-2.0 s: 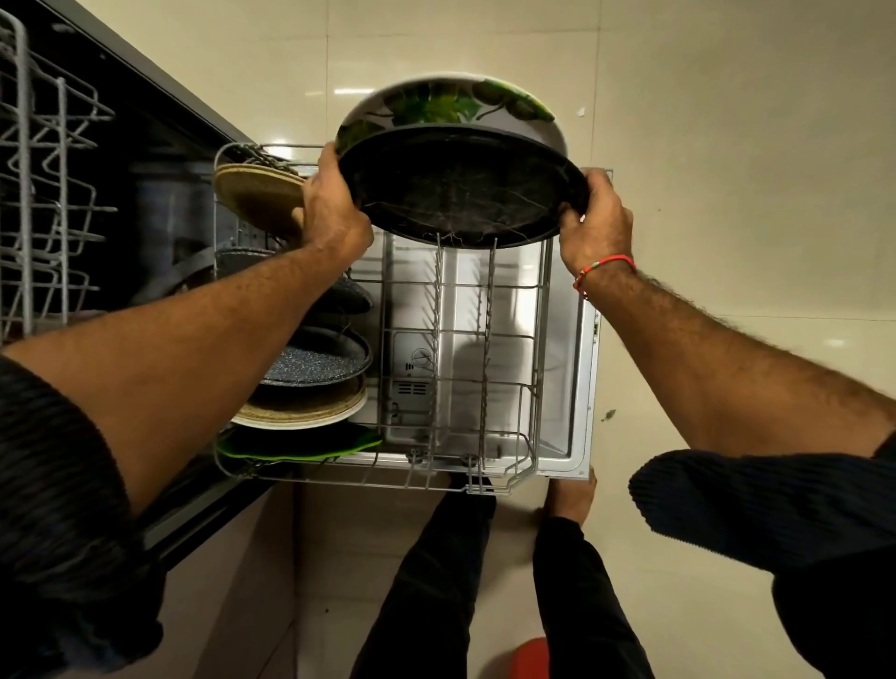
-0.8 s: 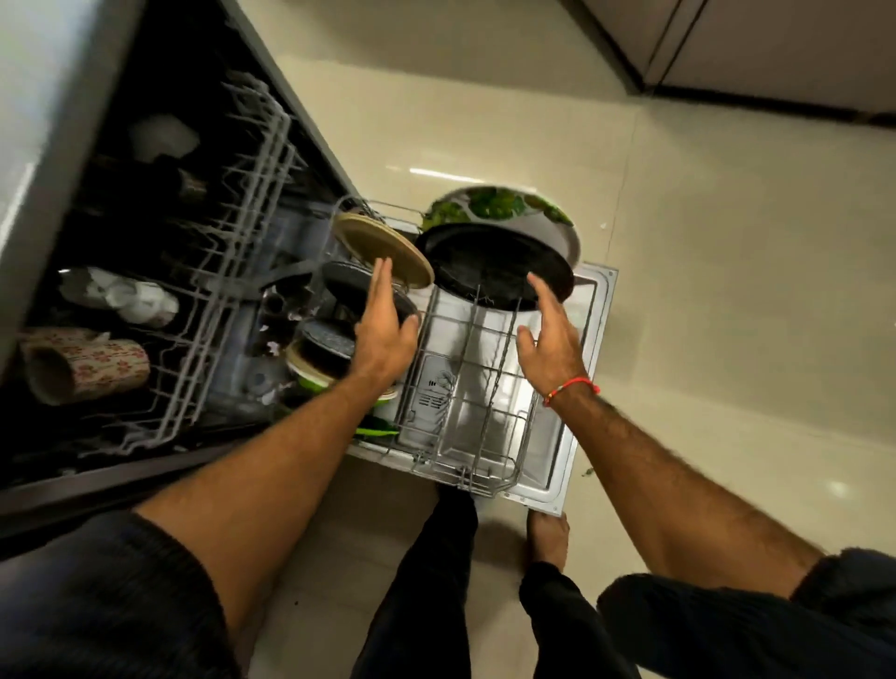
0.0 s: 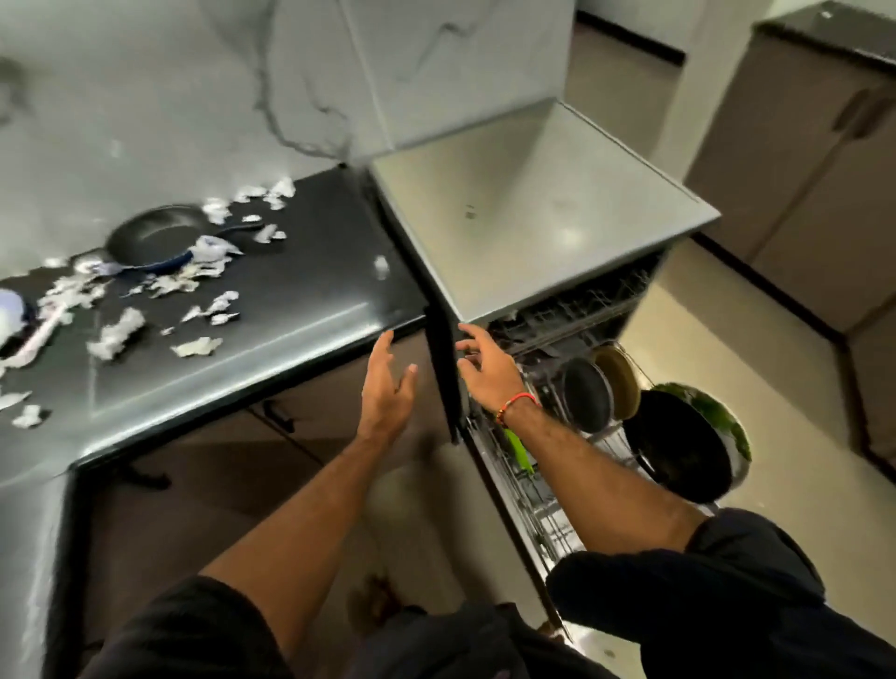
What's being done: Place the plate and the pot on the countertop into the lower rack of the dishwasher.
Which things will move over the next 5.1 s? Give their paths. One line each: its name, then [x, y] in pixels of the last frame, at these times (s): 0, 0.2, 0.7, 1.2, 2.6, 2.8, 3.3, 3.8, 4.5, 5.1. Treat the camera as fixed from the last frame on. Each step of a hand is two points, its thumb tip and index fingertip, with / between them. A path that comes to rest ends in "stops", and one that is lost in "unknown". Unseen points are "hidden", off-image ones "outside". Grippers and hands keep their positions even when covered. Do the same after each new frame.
blue frying pan: [158, 238] [158, 238] [158, 238] [158, 238] [121, 255] [148, 290] [300, 349] [535, 434] [602, 504] [606, 528]
left hand: [413, 371]/[390, 335] [295, 368]/[269, 339] [43, 403]/[4, 384] [61, 339]/[44, 327] [51, 266]/[64, 265] [84, 303]/[95, 298] [246, 351]/[262, 346] [466, 431]/[482, 435] [551, 506]/[561, 516] [569, 541]/[579, 539]
right hand: [464, 366]/[459, 331] [345, 354]/[337, 320] [110, 360]/[90, 332] [140, 278]/[133, 268] [220, 195]/[235, 209] [254, 221]/[258, 218] [440, 301]/[465, 295] [658, 392]/[654, 393] [658, 496]/[662, 492] [638, 510]/[642, 511]

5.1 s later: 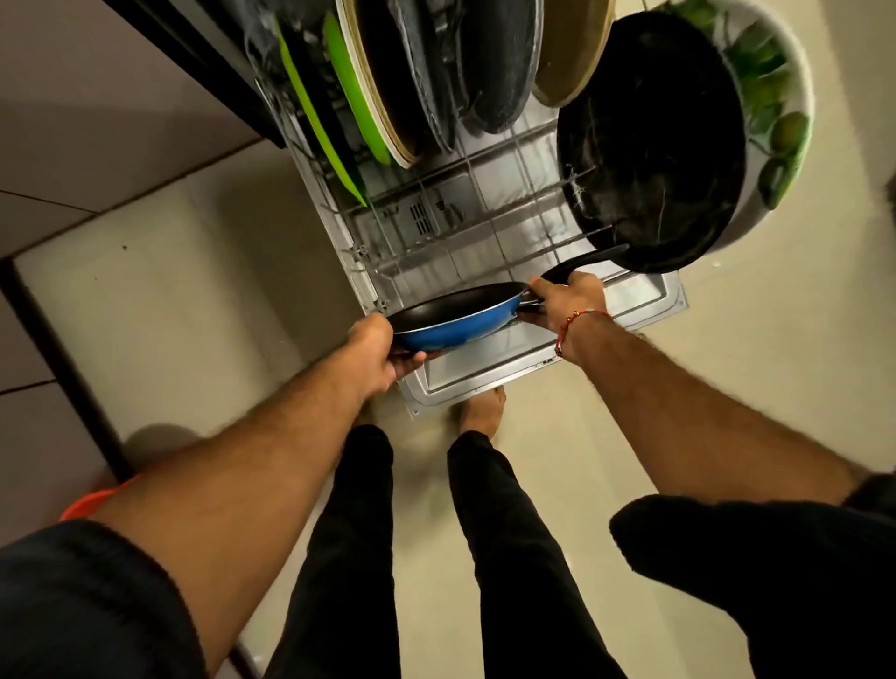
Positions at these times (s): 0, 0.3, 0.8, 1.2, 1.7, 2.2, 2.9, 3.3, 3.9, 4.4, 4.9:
left hand: [387, 334]/[406, 332] [393, 344]/[412, 344] [410, 327]/[413, 329] [410, 313]/[410, 324] [382, 294]/[369, 291] outside/[94, 305] unknown
right hand: [528, 284]/[536, 285] [531, 274]/[536, 280] [539, 272]/[538, 274] [528, 293]/[529, 279] [508, 290]/[509, 274] [231, 290]/[226, 242] unknown

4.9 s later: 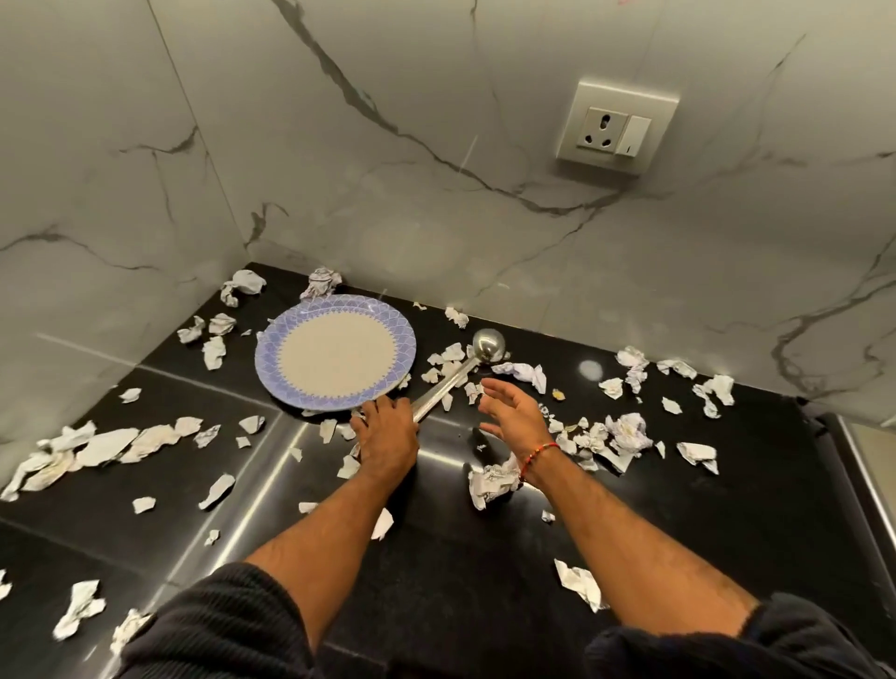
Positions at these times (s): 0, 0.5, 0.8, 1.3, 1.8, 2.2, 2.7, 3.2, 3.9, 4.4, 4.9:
steel ladle: [451, 382] [555, 363] [730, 471] outside outside outside outside outside outside stops
left hand: [413, 423]/[404, 405] [513, 424]/[526, 430] [670, 535]/[683, 545] outside outside outside outside outside outside outside outside
right hand: [485, 402]/[482, 381] [584, 404]/[591, 394] [779, 482]/[759, 470] outside outside outside outside outside outside outside outside

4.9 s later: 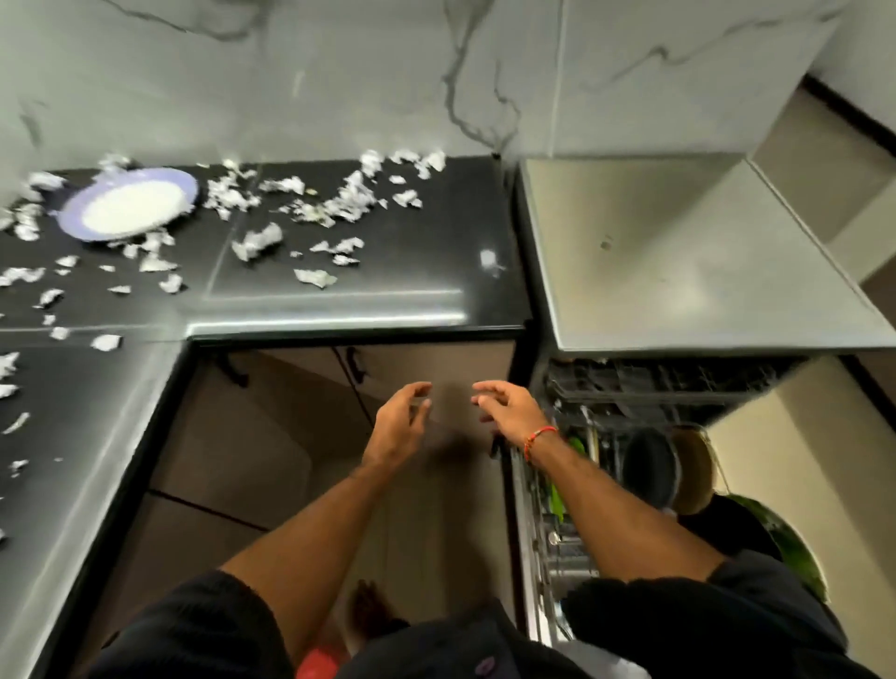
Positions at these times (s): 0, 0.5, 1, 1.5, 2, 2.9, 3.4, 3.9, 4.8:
white plate with purple rim: [129, 204] [129, 204] [129, 204] [129, 204] [118, 189] [231, 230] [377, 241] [580, 342] [751, 570]
left hand: [418, 402]/[419, 388] [191, 292]/[193, 285] [129, 256]/[123, 251] [80, 241]/[75, 236] [83, 208]/[83, 210] [148, 243]/[145, 231] [290, 243]/[287, 229] [500, 313]/[501, 294] [718, 499]/[730, 497]
right hand: [471, 398]/[464, 389] [268, 275]/[260, 265] [199, 220]/[190, 212] [154, 197]/[151, 192] [161, 184]/[163, 184] [289, 214]/[297, 200] [430, 274]/[446, 259] [637, 402]/[659, 399] [796, 668]/[806, 657]

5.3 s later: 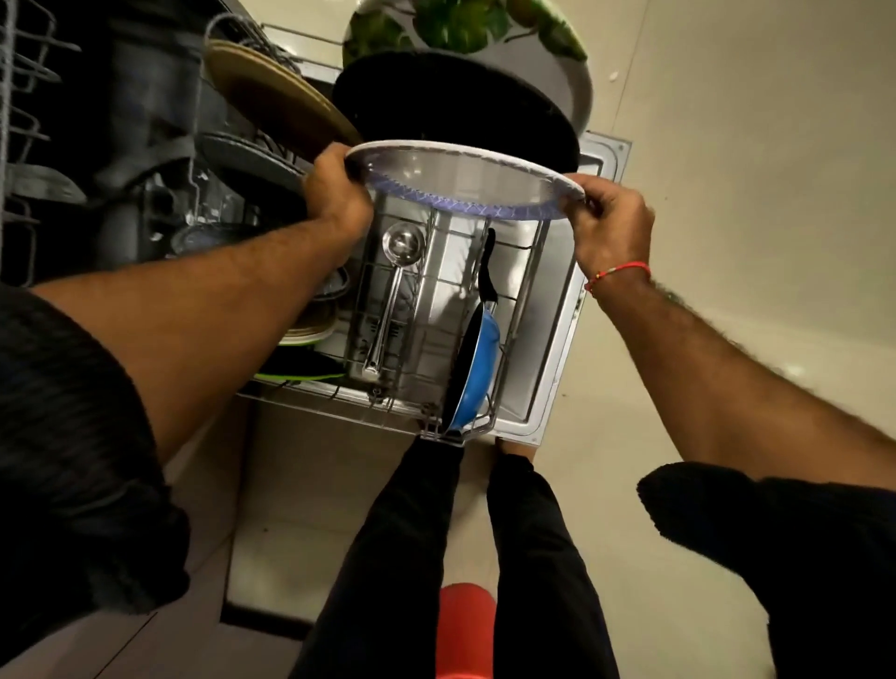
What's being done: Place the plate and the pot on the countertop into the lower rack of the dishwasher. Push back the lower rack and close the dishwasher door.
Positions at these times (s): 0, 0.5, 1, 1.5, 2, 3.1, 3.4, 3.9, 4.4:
white plate with purple rim: [465, 179] [454, 172] [453, 156] stops
lower dishwasher rack: [367, 259] [367, 259] [367, 259] [367, 259] [367, 259] [367, 259] [351, 266] [310, 244] [239, 208]
left hand: [352, 170]/[364, 166] [366, 194]/[329, 126] [387, 255]/[356, 195] [388, 363]/[332, 325] [418, 441]/[368, 423] [524, 354]/[466, 427] [514, 348]/[464, 428] [456, 332]/[407, 415] [359, 314]/[311, 393]
right hand: [566, 202]/[561, 183] [551, 210]/[559, 163] [539, 252]/[554, 181] [488, 321]/[478, 258] [513, 350]/[496, 296] [543, 319]/[518, 265] [532, 328]/[500, 270] [461, 303]/[434, 256] [363, 274]/[332, 227]

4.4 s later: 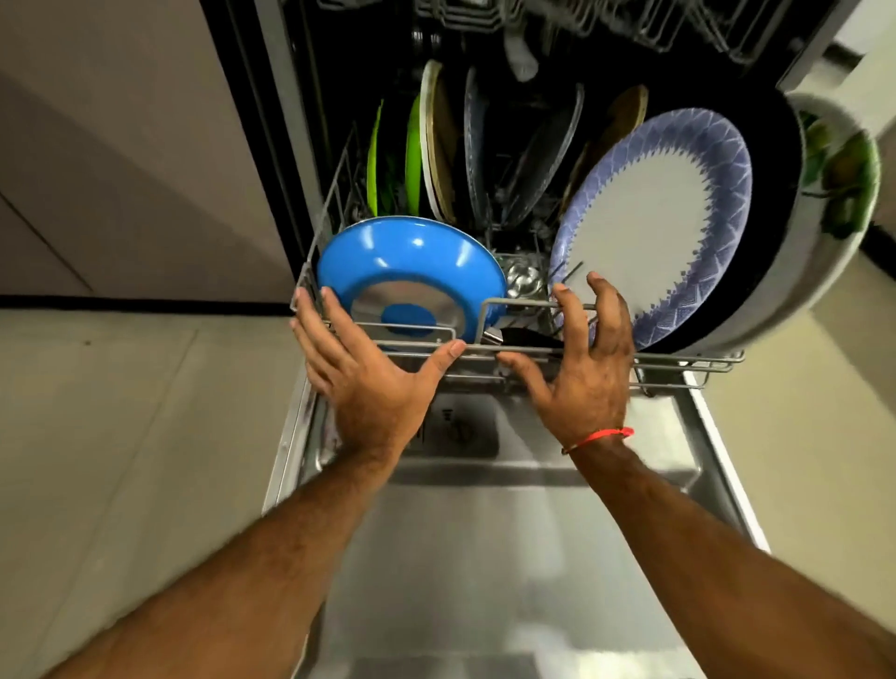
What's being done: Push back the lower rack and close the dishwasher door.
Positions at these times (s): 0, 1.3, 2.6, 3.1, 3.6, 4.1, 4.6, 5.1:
lower dishwasher rack: [511, 259] [506, 185] [505, 169] [505, 179] stops
dishwasher door: [504, 539] [504, 539] [504, 539] [504, 539] [504, 539] [504, 539] [513, 471] [521, 476]
left hand: [460, 337]/[327, 298] [447, 223]/[356, 181] [441, 190]/[379, 150] [436, 340]/[386, 290] [448, 612]/[412, 495] outside/[434, 678] outside/[436, 677] outside
right hand: [507, 347]/[564, 288] [524, 248]/[540, 167] [532, 238]/[529, 139] [541, 377]/[544, 300] [526, 586]/[546, 489] outside outside outside

